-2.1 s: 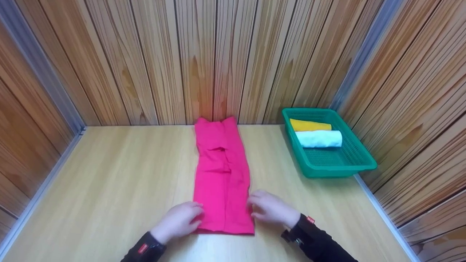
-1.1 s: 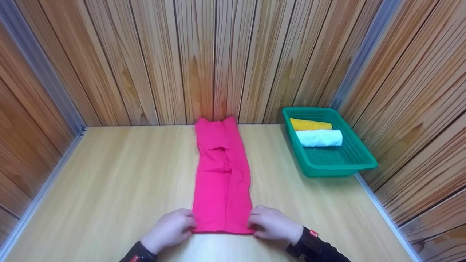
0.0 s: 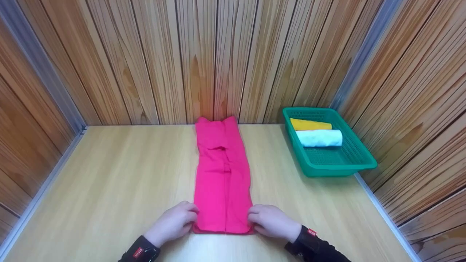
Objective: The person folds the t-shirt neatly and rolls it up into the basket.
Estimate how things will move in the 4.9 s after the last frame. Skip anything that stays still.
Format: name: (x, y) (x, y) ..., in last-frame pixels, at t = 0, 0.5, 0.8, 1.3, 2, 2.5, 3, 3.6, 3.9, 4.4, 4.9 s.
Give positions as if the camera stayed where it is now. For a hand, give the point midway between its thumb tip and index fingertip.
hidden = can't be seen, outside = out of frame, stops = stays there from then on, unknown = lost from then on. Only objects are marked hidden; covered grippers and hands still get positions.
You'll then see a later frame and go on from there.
pink t-shirt: (222, 177) (222, 178) (222, 180) (222, 175) (222, 168) (222, 165) stops
left hand: (198, 223) (196, 221) (196, 224) (197, 210) (199, 187) (201, 170) (200, 170) (199, 173) (205, 186) (207, 196) (206, 198)
right hand: (255, 226) (258, 222) (258, 223) (258, 208) (257, 186) (255, 171) (252, 170) (251, 168) (246, 179) (239, 197) (241, 198)

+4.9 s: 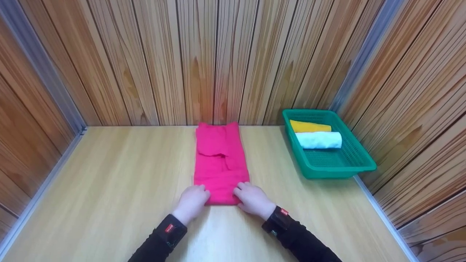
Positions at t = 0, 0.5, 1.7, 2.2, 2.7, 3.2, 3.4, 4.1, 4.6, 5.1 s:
pink t-shirt: (221, 164) (220, 170) (221, 175) (220, 174) (221, 174) (220, 174) (221, 175) (221, 178) (221, 182) (222, 183)
left hand: (206, 200) (205, 205) (205, 207) (205, 199) (205, 199) (201, 199) (201, 196) (203, 214) (201, 223) (200, 221)
right hand: (240, 200) (242, 206) (244, 205) (244, 196) (244, 197) (250, 197) (249, 195) (243, 215) (247, 222) (249, 222)

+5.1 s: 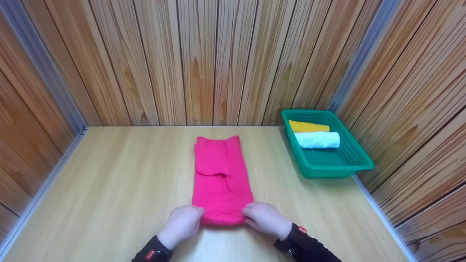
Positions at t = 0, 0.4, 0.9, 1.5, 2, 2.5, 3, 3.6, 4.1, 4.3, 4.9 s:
left hand: (200, 219) (202, 215) (202, 191) (200, 191) (199, 188) (200, 188) (203, 203) stops
right hand: (248, 221) (249, 214) (246, 189) (245, 190) (247, 189) (243, 187) (240, 200) stops

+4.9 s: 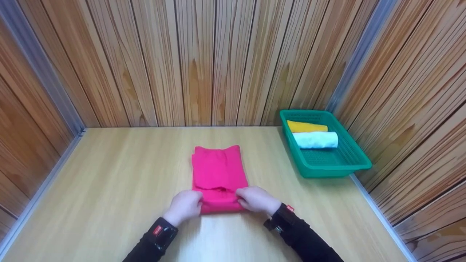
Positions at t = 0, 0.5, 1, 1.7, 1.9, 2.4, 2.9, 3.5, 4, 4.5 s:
right hand: (242, 201) (240, 194) (239, 193) (237, 191) (235, 198) (234, 201) (234, 201) (235, 198) (236, 199) (240, 204)

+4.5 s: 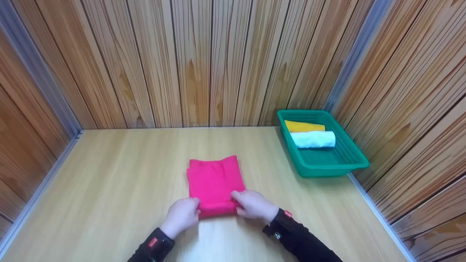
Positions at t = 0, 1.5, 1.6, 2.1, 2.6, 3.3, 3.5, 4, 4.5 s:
left hand: (201, 211) (201, 201) (200, 200) (203, 209) (203, 208) (203, 202) (203, 199) (202, 209) (203, 207)
right hand: (238, 204) (235, 194) (236, 193) (236, 202) (239, 200) (238, 196) (238, 195) (238, 204) (236, 202)

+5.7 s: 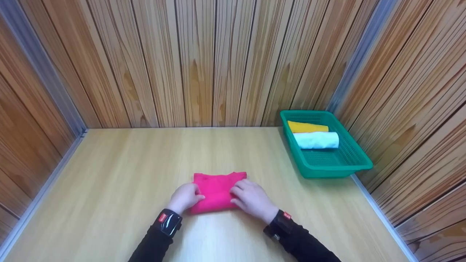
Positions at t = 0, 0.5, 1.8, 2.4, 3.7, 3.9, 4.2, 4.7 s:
left hand: (205, 198) (205, 198) (201, 203) (203, 210) (205, 189) stops
right hand: (234, 197) (234, 201) (234, 200) (237, 202) (236, 188) stops

